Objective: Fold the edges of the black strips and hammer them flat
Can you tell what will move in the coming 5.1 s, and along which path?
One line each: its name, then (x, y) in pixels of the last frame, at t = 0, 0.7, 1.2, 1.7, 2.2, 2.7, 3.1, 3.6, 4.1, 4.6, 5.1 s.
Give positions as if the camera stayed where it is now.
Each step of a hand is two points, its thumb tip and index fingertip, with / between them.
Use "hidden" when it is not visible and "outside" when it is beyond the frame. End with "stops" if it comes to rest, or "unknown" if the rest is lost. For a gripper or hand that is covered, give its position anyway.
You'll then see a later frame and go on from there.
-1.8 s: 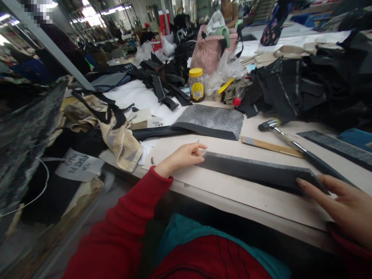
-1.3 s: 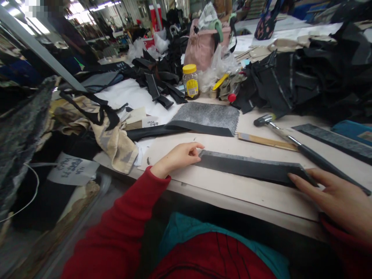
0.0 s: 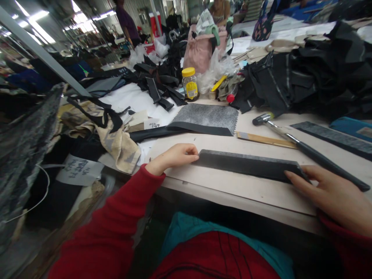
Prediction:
black strip: (247, 167) (247, 167) (245, 167) (243, 166) (244, 168) (225, 162) (233, 164) stops
black fabric strip with grey backing: (247, 157) (247, 157) (247, 157) (247, 157) (247, 157) (237, 155) (243, 155) (243, 153) (241, 153) (241, 152) (244, 153)
left hand: (197, 158)/(197, 160) (199, 159)/(201, 155) (199, 159)/(201, 155) (199, 158)/(205, 160) (201, 162)/(203, 162) (288, 177)/(289, 180) (291, 181)/(296, 179) (291, 181)/(297, 176) (291, 181)/(297, 177) (290, 178)/(294, 175) (289, 179)/(297, 177)
right hand: (287, 176)/(293, 179) (286, 176)/(297, 182) (288, 174)/(296, 181) (289, 175)/(293, 180) (290, 175)/(298, 163) (295, 192)/(282, 178) (326, 189)/(314, 180) (312, 183)/(301, 176) (309, 182)/(299, 177) (307, 186)/(291, 175) (311, 195)/(298, 184)

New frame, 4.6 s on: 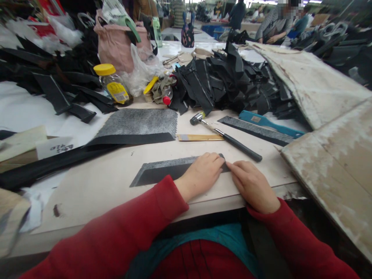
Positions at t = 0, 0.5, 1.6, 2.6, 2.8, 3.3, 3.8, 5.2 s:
black strip: (177, 170) (180, 171) (171, 169) (174, 166) (174, 165) (175, 165) (204, 164) (193, 165)
black fabric strip with grey backing: (178, 161) (181, 161) (175, 163) (173, 160) (173, 159) (174, 159) (207, 157) (193, 158)
left hand: (222, 170)/(225, 165) (222, 171)/(227, 166) (217, 164)/(218, 154) (213, 160)/(212, 156) (212, 159)/(212, 156) (212, 160)/(211, 159) (201, 157)/(207, 155) (187, 158)/(194, 154)
right hand: (233, 173)/(224, 166) (237, 179)/(229, 172) (239, 177)/(231, 172) (219, 157)/(217, 160) (219, 157)/(217, 159) (223, 160)/(218, 164) (224, 163)/(224, 162) (209, 163)/(208, 158)

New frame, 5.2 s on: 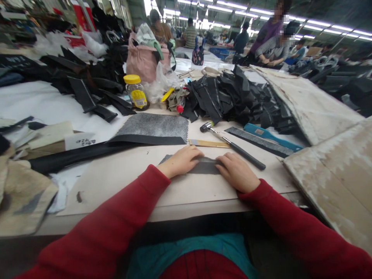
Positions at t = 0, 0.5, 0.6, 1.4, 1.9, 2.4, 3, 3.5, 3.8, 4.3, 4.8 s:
black strip: (202, 167) (200, 170) (200, 170) (191, 169) (184, 169) (179, 169) (179, 171) (193, 171) (195, 173) (201, 182) (200, 184)
black fabric strip with grey backing: (205, 160) (203, 163) (202, 165) (191, 162) (184, 161) (180, 162) (178, 165) (193, 163) (196, 167) (206, 180) (206, 183)
left hand: (197, 160)/(204, 157) (199, 163)/(202, 165) (199, 164)/(201, 166) (185, 162)/(190, 163) (175, 161)/(181, 156) (172, 160)/(179, 162) (174, 166)/(178, 165) (173, 167)/(175, 165) (165, 165)/(173, 157) (184, 163)/(191, 157) (181, 162)/(189, 153)
right hand: (217, 166)/(216, 162) (210, 168)/(209, 169) (205, 168)/(209, 169) (202, 166)/(192, 165) (190, 166)/(192, 165) (191, 164)/(181, 165) (186, 165)/(181, 166) (213, 169)/(204, 166) (221, 177)/(211, 173) (196, 167)/(194, 165) (192, 166)/(191, 164)

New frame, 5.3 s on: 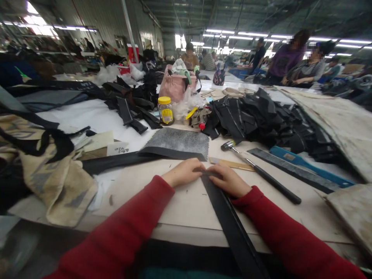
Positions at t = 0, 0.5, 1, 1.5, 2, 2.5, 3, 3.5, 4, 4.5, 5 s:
black strip: (227, 217) (227, 216) (219, 206) (215, 198) (217, 197) (218, 198) (216, 195) (218, 200) (223, 204) (237, 206) (235, 204)
black fabric strip with grey backing: (234, 215) (234, 214) (227, 206) (220, 198) (223, 197) (224, 198) (222, 196) (224, 200) (230, 203) (240, 203) (237, 202)
left hand: (202, 174)/(207, 173) (201, 173)/(205, 175) (199, 175)/(204, 179) (197, 172)/(205, 173) (204, 177)/(212, 174) (206, 178)/(212, 180) (211, 178)/(211, 182) (211, 182)/(211, 183) (208, 178)/(209, 180) (205, 174)/(206, 177) (204, 174)/(205, 178)
right hand: (211, 178)/(206, 173) (214, 176)/(207, 175) (213, 178)/(209, 181) (215, 180)/(209, 181) (218, 176)/(212, 176) (216, 177)/(212, 179) (216, 181)/(216, 185) (218, 189)/(213, 180) (222, 193)/(220, 186) (219, 187)/(217, 182) (217, 185)/(213, 181)

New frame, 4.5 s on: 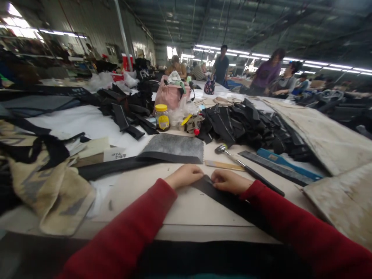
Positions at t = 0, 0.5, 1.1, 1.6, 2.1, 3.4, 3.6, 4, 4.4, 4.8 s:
black strip: (232, 203) (230, 201) (212, 192) (244, 196) (214, 192) (217, 193) (215, 193) (213, 195) (239, 197) (238, 198)
black fabric strip with grey backing: (235, 199) (232, 199) (214, 191) (244, 191) (250, 194) (255, 196) (253, 196) (248, 194) (240, 192) (239, 193)
left hand: (202, 175)/(203, 178) (201, 176)/(202, 179) (199, 175)/(202, 178) (197, 179)/(199, 183) (197, 181)/(197, 178) (198, 180)/(201, 176) (198, 181)/(202, 178) (197, 181)/(198, 181) stops
right hand: (215, 187)/(213, 183) (214, 185)/(209, 182) (213, 184)/(205, 184) (206, 186)/(205, 188) (207, 181)/(206, 181) (206, 180)/(202, 178) (205, 179)/(202, 180) (204, 180)/(203, 184) (203, 185)/(202, 185) (209, 187)/(205, 185)

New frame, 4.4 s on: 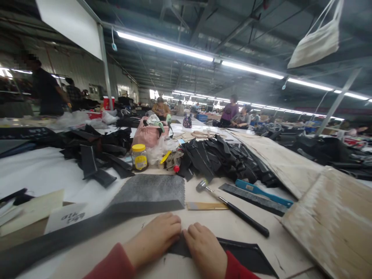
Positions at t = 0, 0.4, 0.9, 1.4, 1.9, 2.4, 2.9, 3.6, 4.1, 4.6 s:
black strip: (228, 251) (227, 252) (217, 251) (215, 250) (203, 249) (203, 249) (204, 252) (215, 253) (216, 254) (219, 253)
black fabric strip with grey backing: (228, 243) (227, 245) (217, 243) (215, 241) (203, 240) (203, 239) (203, 242) (214, 244) (216, 245) (219, 243)
mallet with black handle: (227, 205) (227, 205) (226, 204) (228, 205) (222, 249) (220, 240) (227, 252) (264, 259) outside outside
right hand: (187, 240)/(186, 241) (194, 242)/(190, 241) (230, 211)/(222, 206) (226, 208)/(219, 200) (224, 263)/(212, 241) (218, 251)/(208, 231) (231, 267)/(220, 243) outside/(256, 254) outside outside

